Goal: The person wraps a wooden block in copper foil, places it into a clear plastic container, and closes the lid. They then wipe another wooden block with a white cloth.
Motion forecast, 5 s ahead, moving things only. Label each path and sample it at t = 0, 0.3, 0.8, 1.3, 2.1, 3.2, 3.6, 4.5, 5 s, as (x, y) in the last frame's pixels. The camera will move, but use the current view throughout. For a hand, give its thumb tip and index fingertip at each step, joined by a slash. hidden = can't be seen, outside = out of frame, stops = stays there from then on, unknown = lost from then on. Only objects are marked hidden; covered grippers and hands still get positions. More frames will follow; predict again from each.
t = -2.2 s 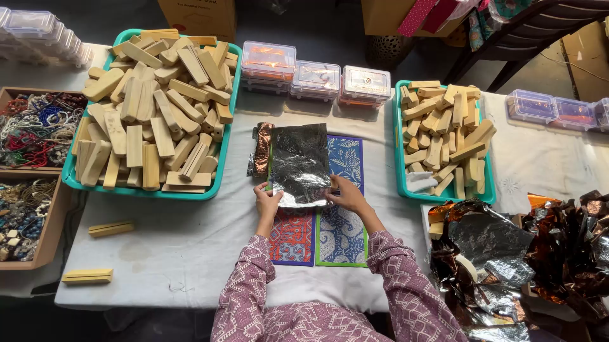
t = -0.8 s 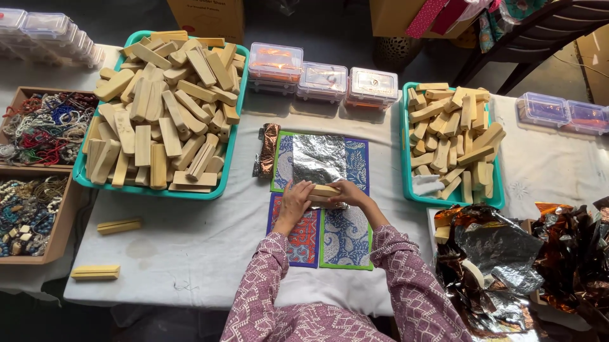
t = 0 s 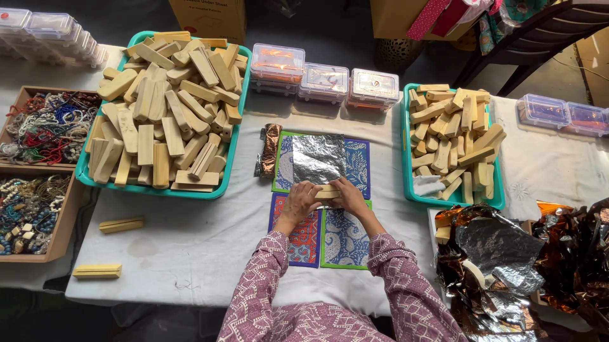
copper and silver foil sheet: (319, 165) (319, 170) (320, 167) (321, 163) (318, 173) (316, 173) (319, 174) (317, 180) (320, 181)
left hand: (319, 204)/(320, 185) (317, 210)/(318, 206) (320, 205)/(317, 204) (320, 202)/(319, 185) (315, 192)/(313, 189) (322, 200)/(322, 189) (312, 196)/(321, 181) (306, 201)/(301, 177) (315, 201)/(317, 187)

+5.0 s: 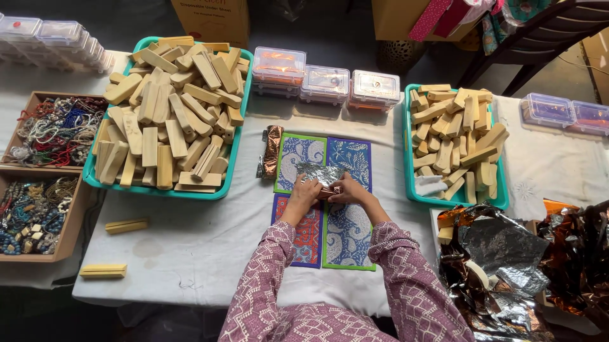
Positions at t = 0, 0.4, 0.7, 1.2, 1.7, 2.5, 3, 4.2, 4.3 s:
left hand: (316, 200)/(319, 187) (318, 196)/(317, 183) (312, 195)/(317, 183) (313, 196)/(318, 182) (313, 195)/(318, 182) (305, 172)/(289, 162) (311, 177)/(303, 173) (317, 192)/(317, 185) (317, 196)/(316, 186)
right hand: (329, 200)/(330, 185) (329, 196)/(334, 185) (337, 200)/(338, 176) (348, 180)/(358, 169) (334, 201)/(334, 177) (335, 197)/(334, 182) (335, 198)/(333, 182) (329, 191)/(329, 186) (330, 191)/(329, 186)

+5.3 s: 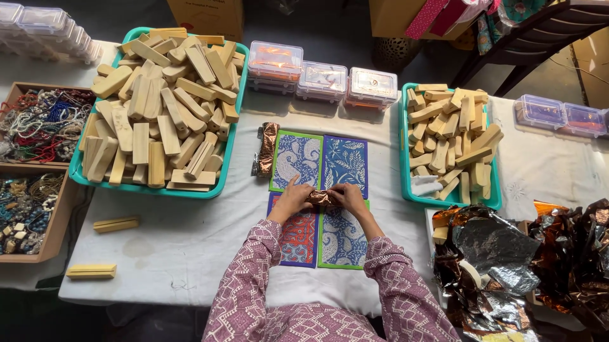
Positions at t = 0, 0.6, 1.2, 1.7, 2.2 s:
copper and silver foil sheet: (322, 198) (327, 191) (326, 191) (289, 144) (281, 146)
left hand: (312, 207)/(315, 189) (313, 202)/(313, 183) (313, 202)/(310, 184) (292, 160)/(276, 150) (289, 162)/(273, 158)
right hand: (328, 191)/(330, 188) (347, 184)/(358, 177) (336, 200)/(341, 183) (329, 210)/(335, 197) (327, 209)/(334, 196)

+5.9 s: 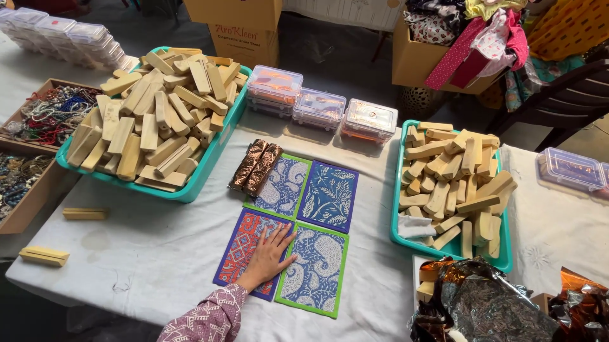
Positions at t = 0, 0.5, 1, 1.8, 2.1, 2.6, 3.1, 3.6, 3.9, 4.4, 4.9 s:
clear plastic container with hinged lid: hidden hidden outside (277, 214) (281, 217) (291, 208) (297, 211) (299, 214) stops
small white cloth: (415, 227) (415, 227) (415, 227) (415, 227) (415, 227) (415, 227) (415, 227) (418, 236) (420, 235) (416, 217) (318, 210)
left hand: (296, 257)/(295, 231) (296, 257)/(295, 231) (297, 258)/(296, 235) (282, 250)/(287, 228) (282, 233)/(288, 226) (274, 174)/(279, 164) (291, 229)/(290, 189) (290, 226)/(277, 199) (283, 237)/(279, 221) stops

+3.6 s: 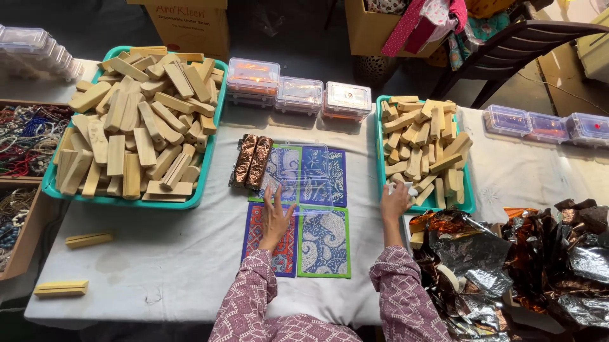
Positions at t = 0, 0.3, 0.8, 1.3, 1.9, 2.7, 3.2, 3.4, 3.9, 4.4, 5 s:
small white cloth: (407, 191) (407, 190) (403, 176) (318, 184) (291, 192) (312, 195) (292, 194) (288, 192) (313, 197) (289, 192) (307, 198)
left hand: (298, 204)/(282, 182) (293, 215)/(286, 202) (295, 217)/(285, 201) (292, 216)/(286, 203) (292, 216)/(280, 200) stops
right hand: (387, 183)/(396, 177) (387, 187)/(388, 179) (395, 177)/(399, 177) (313, 195)/(311, 192) (294, 210)/(289, 200) (315, 195)/(318, 192) (291, 210)/(292, 204) (291, 197)/(289, 189) (321, 197)/(323, 195) (292, 193)/(292, 186) (308, 203)/(308, 202)

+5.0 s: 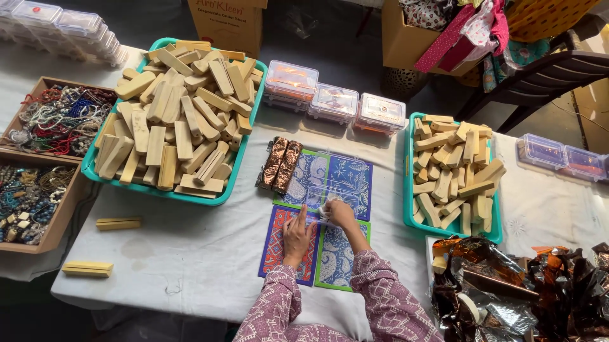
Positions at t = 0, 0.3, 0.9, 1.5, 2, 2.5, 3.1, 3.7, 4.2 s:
copper and silver foil sheet: (287, 167) (287, 167) (287, 167) (290, 159) (291, 154) (294, 158) (326, 177) (331, 197) (333, 205)
small white cloth: (327, 206) (312, 202) (436, 212) stops
left hand: (316, 222)/(304, 203) (315, 222)/(303, 203) (315, 223)/(302, 203) (290, 175)/(285, 170) (297, 169)/(282, 158) (297, 173)/(289, 156) (320, 187)/(307, 176) (324, 195)/(324, 188) (314, 193)/(312, 193)
right hand: (328, 211)/(328, 210) (310, 208)/(314, 199) (414, 214)/(419, 219) (334, 216)/(333, 208) (334, 216)/(332, 208) (334, 214)/(331, 208) (341, 188)/(335, 184) (343, 200)/(339, 197) (345, 202)/(343, 199)

